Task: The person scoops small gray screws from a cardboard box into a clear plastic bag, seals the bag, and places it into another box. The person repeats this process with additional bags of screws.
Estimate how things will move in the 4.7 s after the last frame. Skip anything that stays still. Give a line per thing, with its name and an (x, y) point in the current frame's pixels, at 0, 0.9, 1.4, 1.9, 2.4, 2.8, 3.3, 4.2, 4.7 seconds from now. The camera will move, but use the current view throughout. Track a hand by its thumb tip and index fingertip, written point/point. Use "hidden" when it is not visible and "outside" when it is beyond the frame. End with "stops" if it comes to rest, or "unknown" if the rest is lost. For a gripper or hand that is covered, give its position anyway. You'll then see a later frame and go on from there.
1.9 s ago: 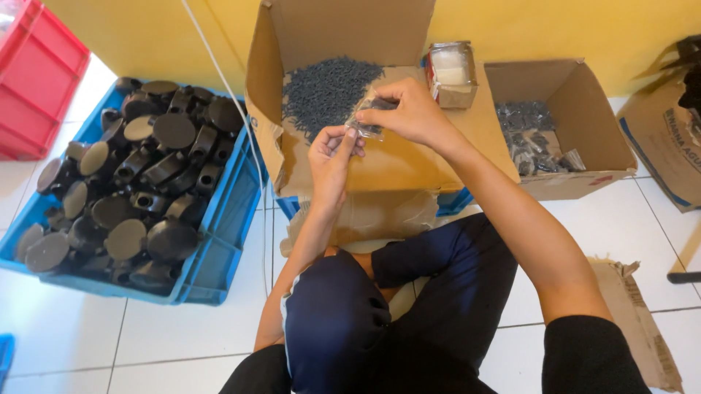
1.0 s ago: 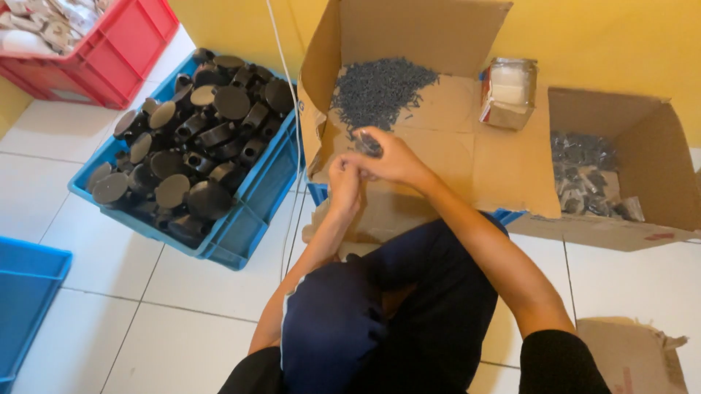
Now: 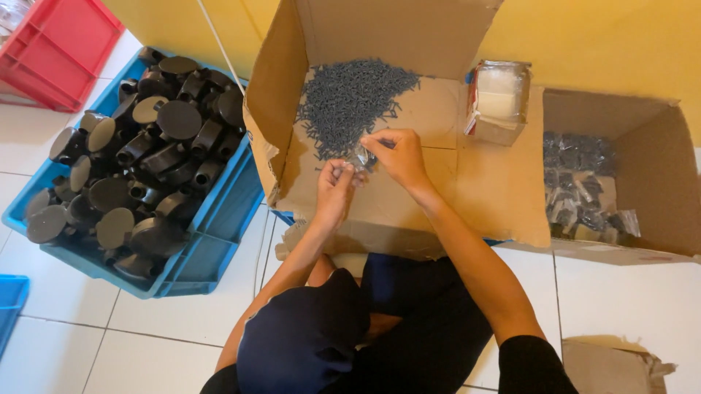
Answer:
clear plastic bag of gray screws: (363, 158) (414, 154) (425, 146) (421, 150) (373, 183) (383, 179) (389, 181) (366, 185) (361, 190)
left hand: (351, 167)/(351, 166) (406, 164)/(410, 175) (419, 158)/(428, 167) (415, 166)/(419, 172) (365, 199)/(374, 216) (381, 191)/(389, 204) (384, 195)/(389, 209) (390, 210)/(384, 186) (383, 208)/(386, 191)
right hand: (362, 141)/(361, 140) (420, 134)/(419, 140) (429, 120)/(431, 117) (416, 129)/(419, 125) (370, 166)/(370, 163) (369, 162)/(369, 158) (382, 165)/(379, 156) (378, 177)/(376, 178) (382, 184)/(379, 176)

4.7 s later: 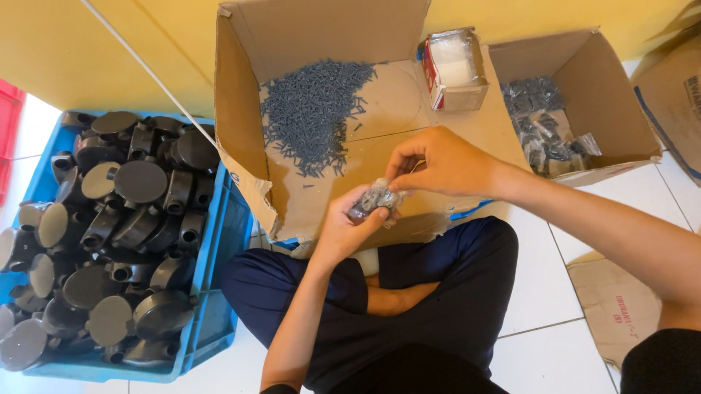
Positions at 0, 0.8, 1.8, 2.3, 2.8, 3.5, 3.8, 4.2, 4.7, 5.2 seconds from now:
clear plastic bag of gray screws: (373, 200) (350, 206) (352, 207) (341, 221) (344, 230) (360, 191) (371, 174) (375, 175) (377, 167) (373, 169)
left hand: (400, 210)/(396, 194) (355, 210)/(353, 185) (358, 220)/(354, 195) (345, 232)/(345, 216) (351, 237)/(350, 223) (376, 199)/(367, 187) (377, 187)/(361, 166) (374, 195)/(371, 174) (374, 190)/(375, 189) (369, 192)/(372, 190)
right hand: (394, 188)/(388, 182) (386, 165)/(373, 155) (366, 213)/(356, 191) (361, 218)/(338, 186) (363, 198)/(358, 152) (373, 219)/(375, 190) (387, 191)/(387, 183) (389, 192)/(390, 191) (394, 188)/(392, 187) (393, 195)/(392, 192)

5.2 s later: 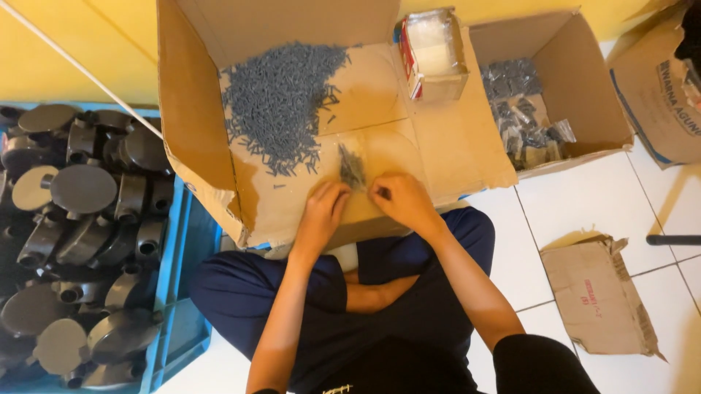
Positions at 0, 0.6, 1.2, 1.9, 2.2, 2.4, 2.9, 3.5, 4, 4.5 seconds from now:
clear plastic bag of gray screws: (352, 169) (355, 171) (360, 167) (358, 173) (359, 174) (360, 175) (361, 180) (363, 181) (363, 184) (366, 173)
left hand: (348, 194)/(350, 192) (347, 151)/(337, 142) (352, 148)/(344, 124) (348, 152)/(343, 136) (350, 151)/(354, 152) (353, 153)/(356, 151) stops
right hand: (373, 196)/(372, 192) (360, 153)/(365, 149) (372, 151)/(371, 149) (360, 158)/(358, 155) (362, 157)/(361, 153) (363, 158)/(363, 154) (361, 162)/(363, 157) (366, 157)/(368, 153) (358, 165)/(365, 149) (367, 152)/(362, 150)

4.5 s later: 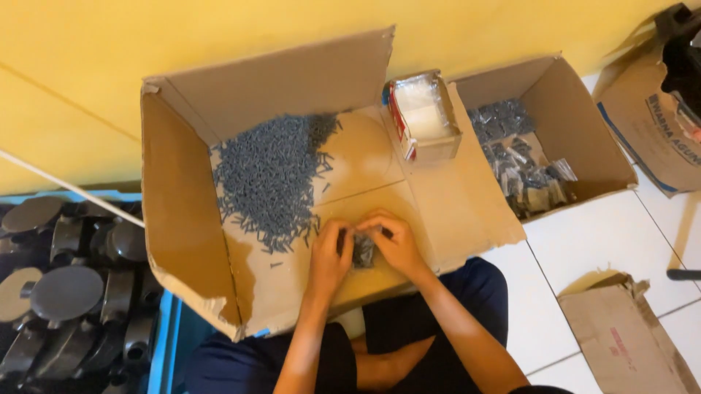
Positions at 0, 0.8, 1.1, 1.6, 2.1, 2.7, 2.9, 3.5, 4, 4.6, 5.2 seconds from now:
clear plastic bag of gray screws: (363, 250) (366, 243) (357, 244) (353, 226) (359, 226) (350, 258) (350, 272) (361, 318) (386, 324) (446, 321) (536, 253)
left hand: (350, 232)/(352, 229) (351, 227)/(353, 231) (374, 255)/(358, 235) (365, 242)/(352, 225) (362, 237)/(350, 217) (351, 252)/(348, 238) (354, 267)/(351, 247) (333, 312)/(358, 284) (375, 316)/(392, 296) (452, 325)/(428, 302) (534, 270)/(524, 258)
right hand: (362, 227)/(357, 226) (367, 222)/(360, 219) (365, 225)/(358, 223) (368, 199)/(361, 188) (372, 191)/(357, 177) (356, 262)/(341, 254) (372, 289)/(350, 280) (376, 344)/(367, 335) (419, 368)/(399, 353) (472, 335)/(461, 326) (525, 268)/(529, 269)

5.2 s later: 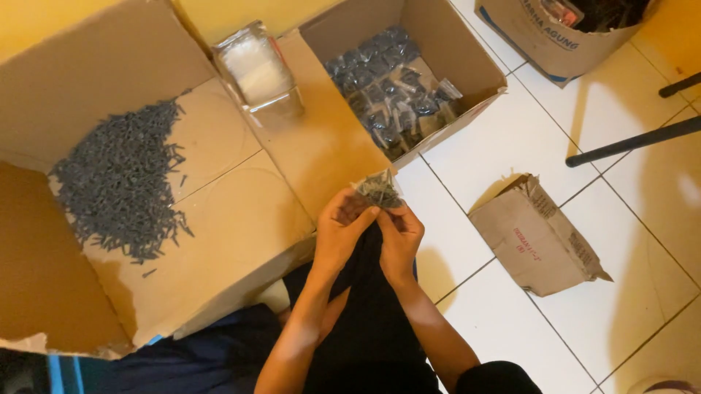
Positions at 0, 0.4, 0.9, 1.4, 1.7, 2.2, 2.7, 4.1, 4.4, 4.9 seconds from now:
clear plastic bag of gray screws: (378, 190) (408, 118) (364, 56) hidden hidden hidden hidden hidden hidden hidden
left hand: (376, 208)/(366, 199) (409, 134)/(399, 121) (360, 55)/(343, 40) (323, 90)/(316, 84) (315, 85)/(310, 86) (315, 82)/(312, 87) (330, 84)/(332, 68) (313, 80)/(308, 75) (307, 79)/(309, 77) (309, 75)/(309, 75)
right hand: (374, 207)/(376, 207) (410, 137)/(417, 122) (365, 48)/(370, 49) (330, 95)/(328, 95) (324, 102)/(325, 105) (338, 92)/(340, 96) (352, 78)/(348, 74) (355, 85)/(351, 85) (353, 90)/(352, 86) (342, 102)/(338, 91)

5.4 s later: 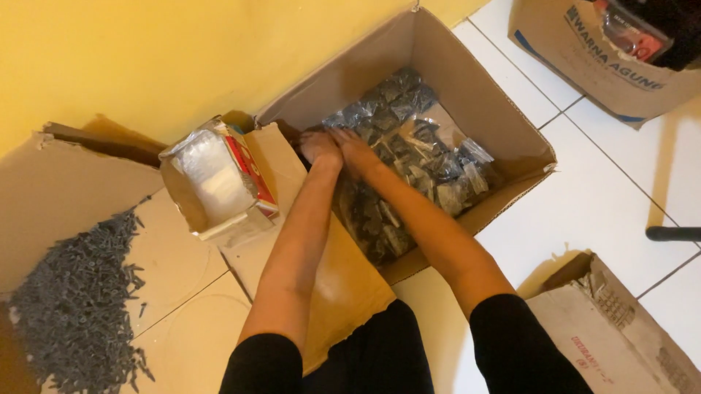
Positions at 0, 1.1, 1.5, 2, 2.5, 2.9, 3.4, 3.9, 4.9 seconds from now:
empty clear plastic bag: hidden hidden (135, 212) (81, 274) (116, 389) (78, 378) (100, 375) outside outside
left hand: (322, 146)/(310, 137) (201, 205)/(206, 202) (153, 228)/(65, 188) (55, 279)/(44, 289) outside outside outside/(111, 393) outside/(103, 393) outside
right hand: (335, 162)/(328, 140) (206, 197)/(212, 180) (166, 213)/(156, 215) (107, 257)/(93, 255) (133, 357)/(143, 365) (137, 364)/(158, 370) outside outside/(126, 369) outside

